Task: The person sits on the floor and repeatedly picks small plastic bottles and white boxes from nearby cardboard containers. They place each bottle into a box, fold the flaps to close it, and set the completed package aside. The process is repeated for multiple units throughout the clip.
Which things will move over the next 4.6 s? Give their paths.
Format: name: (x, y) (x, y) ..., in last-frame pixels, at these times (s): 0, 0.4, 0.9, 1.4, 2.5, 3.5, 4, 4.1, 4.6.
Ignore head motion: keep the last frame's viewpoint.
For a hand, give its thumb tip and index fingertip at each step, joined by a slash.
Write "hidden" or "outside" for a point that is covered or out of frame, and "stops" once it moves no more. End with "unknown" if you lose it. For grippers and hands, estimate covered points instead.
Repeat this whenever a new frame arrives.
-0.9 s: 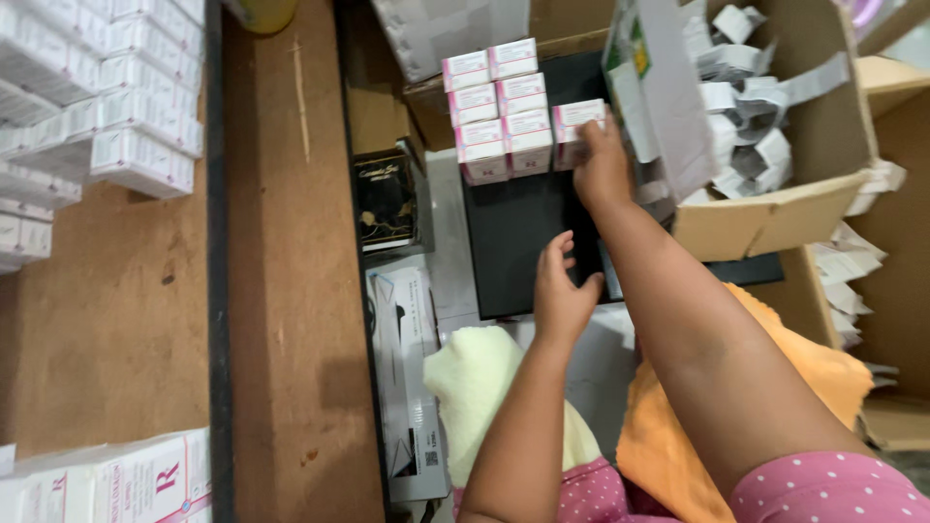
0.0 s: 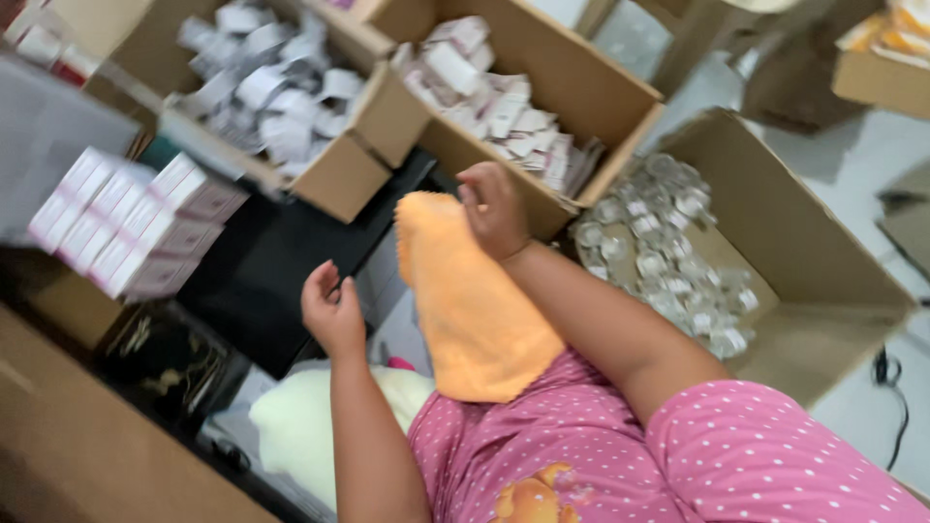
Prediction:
small clear plastic bottle: hidden hidden hidden hidden (612, 285) (547, 152) (549, 148) (551, 151) (560, 143)
white and pink folding carton: hidden hidden hidden hidden hidden (552, 94) (547, 99) (547, 97) (548, 49)
left hand: (347, 279)/(328, 264) (532, 209)/(529, 195) (603, 220)/(604, 202) (603, 194)/(597, 187) (576, 176)/(556, 172) (576, 147)/(556, 154) (576, 143)/(555, 153) (577, 144)/(555, 153) (595, 134)/(563, 135)
right hand: (463, 187)/(464, 179) (561, 223)/(557, 205) (678, 309)/(676, 309) (597, 290)/(604, 266) (605, 288)/(602, 278) (552, 179)/(561, 181) (558, 176)/(566, 175) (562, 173)/(569, 171) (606, 66)/(606, 75)

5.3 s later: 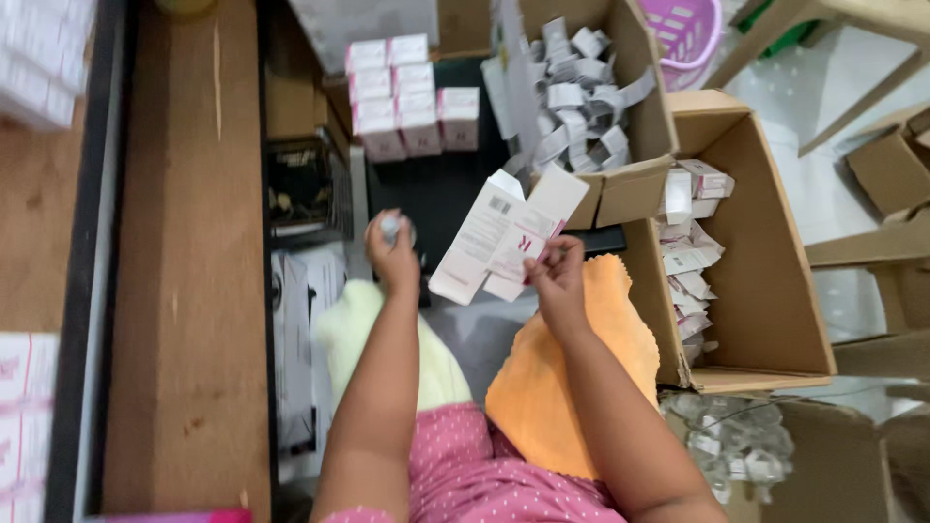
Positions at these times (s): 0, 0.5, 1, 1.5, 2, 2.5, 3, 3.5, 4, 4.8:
white and pink folding carton: (506, 235) (469, 243) (421, 324) (422, 342) (409, 313) (408, 315) (412, 332) (428, 339) (398, 316) (433, 346)
left hand: (403, 221)/(394, 216) (418, 220)/(375, 206) (506, 296)/(436, 243) (490, 311)/(477, 283) (481, 300)/(501, 286) (486, 301)/(493, 291) (491, 309)/(502, 294) (507, 317)/(492, 278) (450, 258)/(446, 249) (493, 317)/(506, 263)
right hand: (529, 260)/(549, 243) (527, 264)/(552, 233) (503, 298)/(507, 283) (503, 305)/(509, 271) (528, 276)/(516, 269) (528, 273)/(535, 262) (527, 262)/(525, 271) (519, 266)/(522, 268) (511, 301)/(495, 255) (530, 282)/(525, 278)

